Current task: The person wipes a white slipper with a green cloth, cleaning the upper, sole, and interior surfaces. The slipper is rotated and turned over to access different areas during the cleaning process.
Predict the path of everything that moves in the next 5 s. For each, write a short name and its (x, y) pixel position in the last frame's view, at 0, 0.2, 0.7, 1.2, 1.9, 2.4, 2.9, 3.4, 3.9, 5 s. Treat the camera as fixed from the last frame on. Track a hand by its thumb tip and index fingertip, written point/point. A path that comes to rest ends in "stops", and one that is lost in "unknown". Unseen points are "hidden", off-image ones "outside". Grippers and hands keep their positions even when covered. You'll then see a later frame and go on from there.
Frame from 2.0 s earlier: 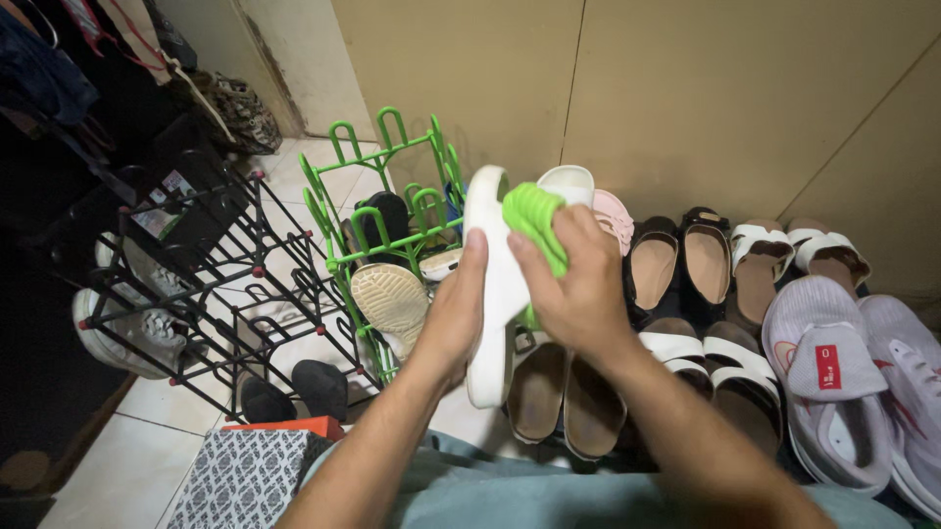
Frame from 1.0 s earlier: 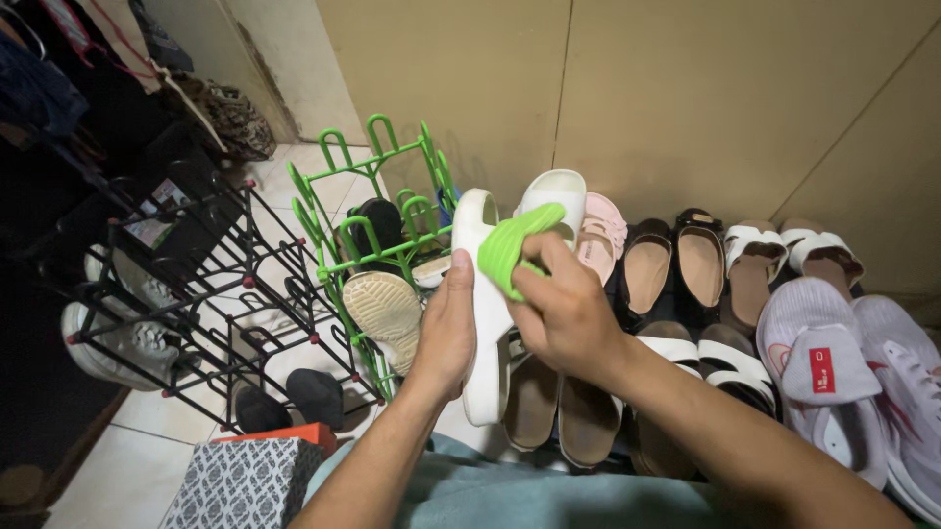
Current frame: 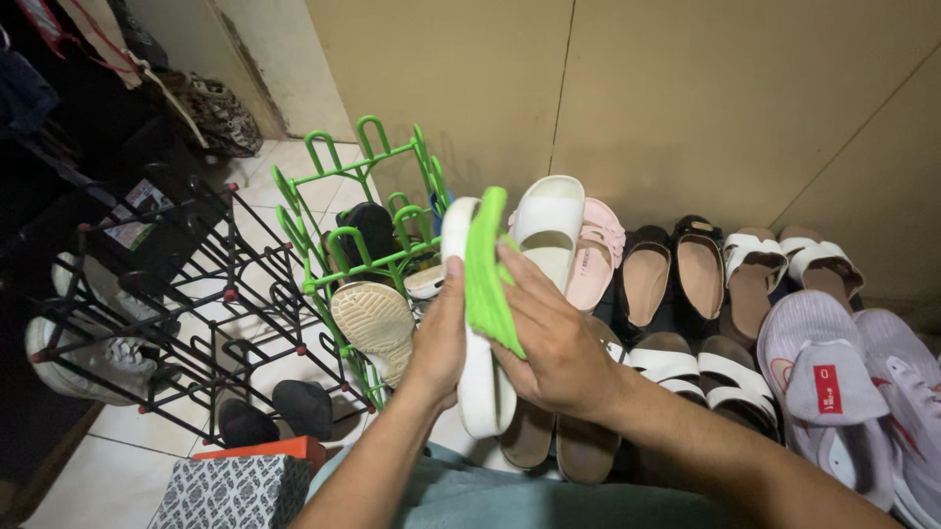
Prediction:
white slide slipper: (478, 317) (476, 319) (486, 332) (484, 328) (482, 334) (504, 347) (477, 350) (430, 314) (472, 318) (478, 325)
green cloth: (491, 273) (480, 298) (606, 240) (519, 275) (513, 340) (524, 276) (526, 285) (579, 291) (523, 263) (567, 281)
left hand: (446, 267)/(498, 273) (441, 278)/(479, 271) (450, 269)/(510, 283) (453, 274)/(505, 282) (452, 276)/(513, 288) (463, 279)/(531, 284) (426, 270)/(512, 264) (368, 244)/(486, 246) (407, 254)/(485, 252) (457, 331)/(498, 306)
right hand: (486, 340)/(474, 300) (492, 373)/(470, 329) (649, 180)/(629, 183) (513, 311)/(496, 283) (563, 357)/(522, 328) (543, 321)/(519, 270) (558, 334)/(519, 309) (602, 265)/(573, 263) (515, 301)/(512, 237) (555, 294)/(543, 269)

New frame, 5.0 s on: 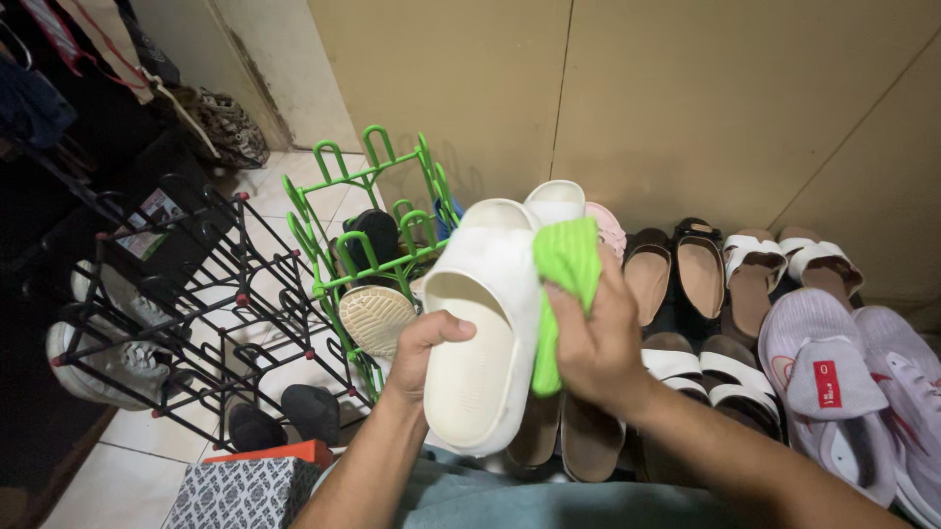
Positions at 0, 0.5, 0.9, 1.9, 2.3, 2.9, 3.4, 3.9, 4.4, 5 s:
white slide slipper: (482, 323) (472, 320) (473, 321) (489, 321) (486, 315) (507, 337) (502, 330) (492, 325) (501, 324) (509, 331)
green cloth: (566, 276) (513, 382) (596, 260) (557, 277) (544, 280) (498, 305) (500, 300) (518, 294) (603, 235) (543, 271)
left hand: (463, 328)/(501, 304) (448, 325)/(494, 293) (450, 327)/(493, 294) (472, 340)/(499, 280) (477, 335)/(482, 261) (529, 357)/(504, 286) (519, 352)/(490, 267) (483, 348)/(479, 264) (493, 357)/(485, 264) (495, 355)/(497, 266)
right hand: (555, 289)/(543, 266) (504, 428)/(496, 419) (580, 295)/(564, 274) (553, 299)/(537, 281) (530, 323)/(519, 301) (510, 390)/(489, 351) (539, 359)/(496, 323) (549, 317)/(523, 298) (623, 242)/(603, 230) (577, 290)/(558, 277)

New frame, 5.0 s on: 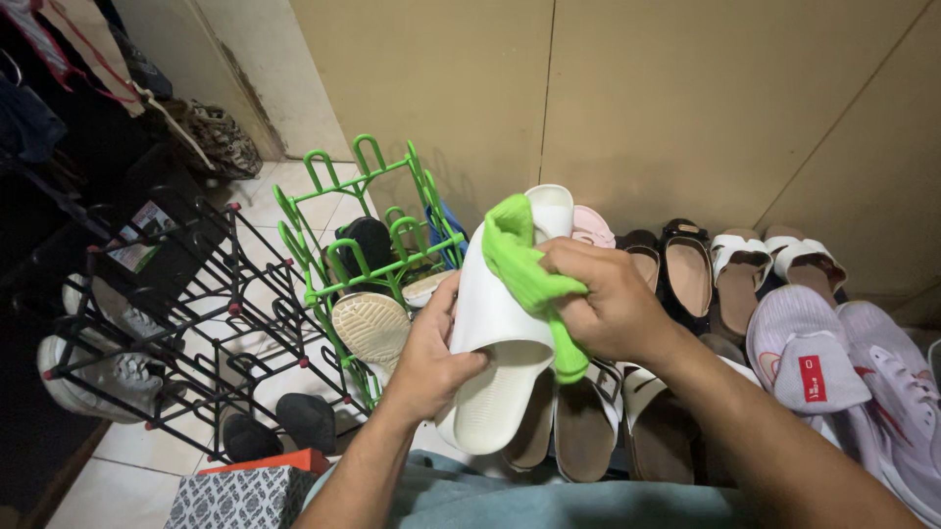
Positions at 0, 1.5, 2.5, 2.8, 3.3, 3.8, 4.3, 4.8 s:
white slide slipper: (498, 334) (537, 333) (511, 342) (505, 345) (489, 340) (470, 325) (509, 347) (499, 343)
green cloth: (529, 273) (586, 224) (581, 286) (592, 301) (571, 301) (517, 349) (597, 291) (538, 263)
left hand: (484, 358)/(485, 270) (513, 373)/(513, 279) (478, 338)/(492, 275) (482, 326)/(492, 283) (491, 327)/(499, 302) (476, 308)/(480, 275) (480, 327)/(498, 296) (470, 324)/(482, 285)
right hand: (563, 292)/(544, 279) (564, 242)/(570, 235) (565, 259)/(553, 247) (569, 256)/(557, 255) (575, 268)/(565, 257) (509, 365)/(510, 338) (577, 253)/(568, 235) (549, 307)/(535, 289)

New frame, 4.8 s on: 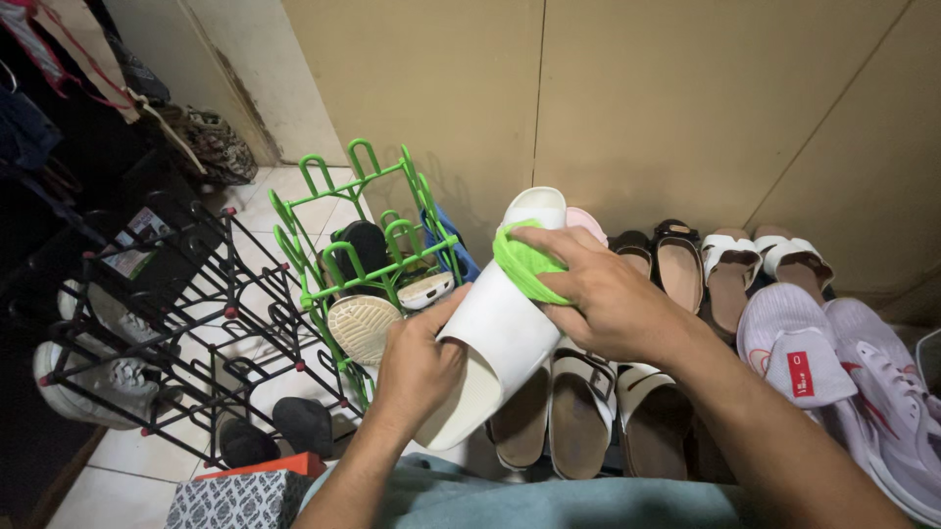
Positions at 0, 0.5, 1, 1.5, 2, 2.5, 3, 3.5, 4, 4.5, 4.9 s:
white slide slipper: (493, 342) (490, 339) (480, 320) (471, 316) (507, 317) (497, 316) (500, 321) (514, 324) (493, 329) (472, 347) (476, 359)
green cloth: (529, 263) (524, 269) (528, 260) (543, 294) (577, 325) (562, 310) (558, 315) (593, 338) (598, 345) (570, 330) (542, 279)
left hand: (464, 325)/(475, 286) (464, 326)/(467, 284) (448, 320)/(442, 272) (444, 319)/(437, 266) (476, 343)/(469, 279) (457, 335)/(461, 273) (464, 339)/(467, 278) (475, 342)/(477, 282) (465, 331)/(460, 278) (443, 316)/(489, 323) (462, 315)/(504, 332)
right hand: (541, 307)/(527, 288) (541, 300)/(516, 276) (541, 300)/(527, 265) (539, 310)/(533, 298) (540, 286)/(534, 293) (550, 326)/(549, 319) (542, 305)/(524, 291) (556, 301)/(540, 307) (540, 332)/(548, 331) (534, 320)/(523, 317) (556, 315)/(536, 287)

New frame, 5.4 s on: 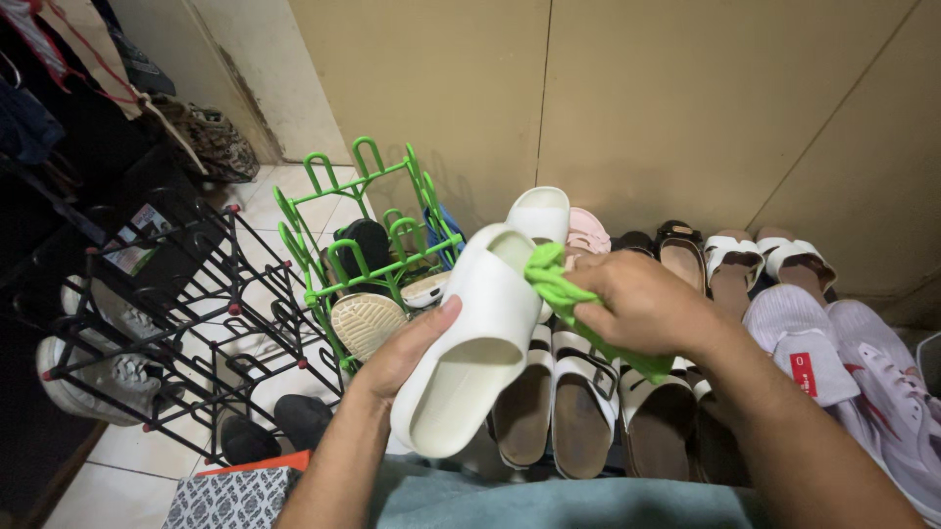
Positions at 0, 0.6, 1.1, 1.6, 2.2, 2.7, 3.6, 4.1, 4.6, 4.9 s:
white slide slipper: (472, 336) (472, 307) (493, 304) (503, 312) (500, 312) (498, 311) (489, 304) (422, 281) (457, 287) (454, 289)
green cloth: (566, 294) (509, 340) (529, 361) (528, 366) (522, 367) (554, 315) (512, 365) (473, 322) (509, 317) (508, 307)
left hand: (451, 302)/(493, 314) (439, 282)/(493, 277) (474, 307)/(502, 282) (480, 303)/(517, 294) (475, 301)/(511, 286) (467, 305)/(505, 285) (475, 300)/(494, 291) (389, 274)/(437, 265) (425, 290)/(473, 275) (433, 291)/(482, 277)
right hand: (577, 310)/(563, 297) (493, 367)/(480, 347) (477, 381)/(479, 310) (505, 371)/(486, 319) (512, 334)/(491, 327) (509, 330)/(499, 325) (507, 342)/(495, 332) (480, 401)/(462, 365) (489, 370)/(496, 340) (493, 362)/(497, 332)

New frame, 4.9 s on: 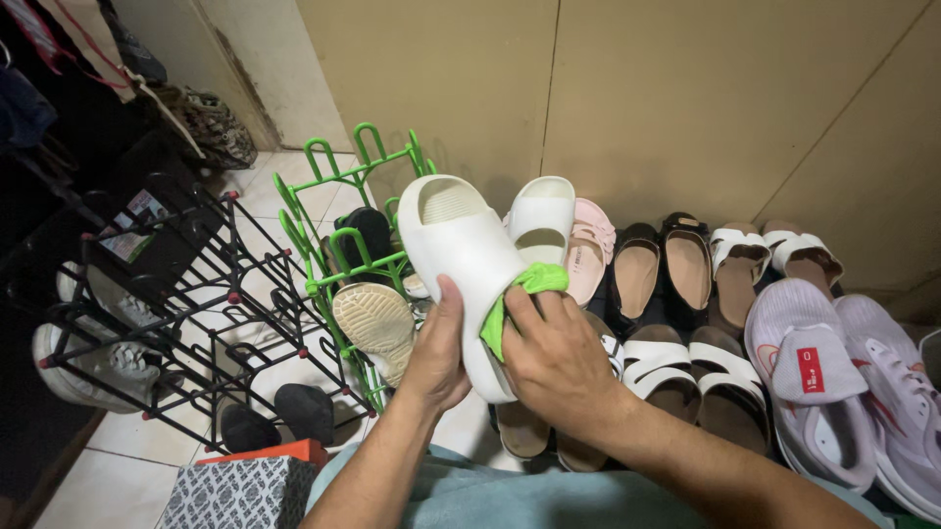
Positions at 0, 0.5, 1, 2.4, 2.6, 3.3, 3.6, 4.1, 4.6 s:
white slide slipper: (463, 281) (438, 274) (455, 277) (445, 273) (416, 267) (421, 269) (437, 273) (436, 270) (390, 263)
green cloth: (519, 300) (506, 319) (485, 353) (508, 331) (511, 385) (530, 382) (512, 354) (499, 352) (464, 346)
left hand: (442, 283)/(492, 268) (411, 275)/(466, 258) (436, 276)/(479, 273) (422, 271)/(468, 262) (383, 269)/(440, 246) (394, 279)/(451, 253) (405, 279)/(459, 255) (409, 278)/(462, 259) (352, 257)/(425, 237)
right hand: (503, 355)/(507, 325) (501, 393)/(476, 355) (485, 337)/(471, 315) (514, 379)/(506, 347) (514, 386)/(491, 369) (522, 355)/(496, 344) (502, 338)/(490, 319) (493, 331)/(473, 307) (486, 425)/(462, 399)

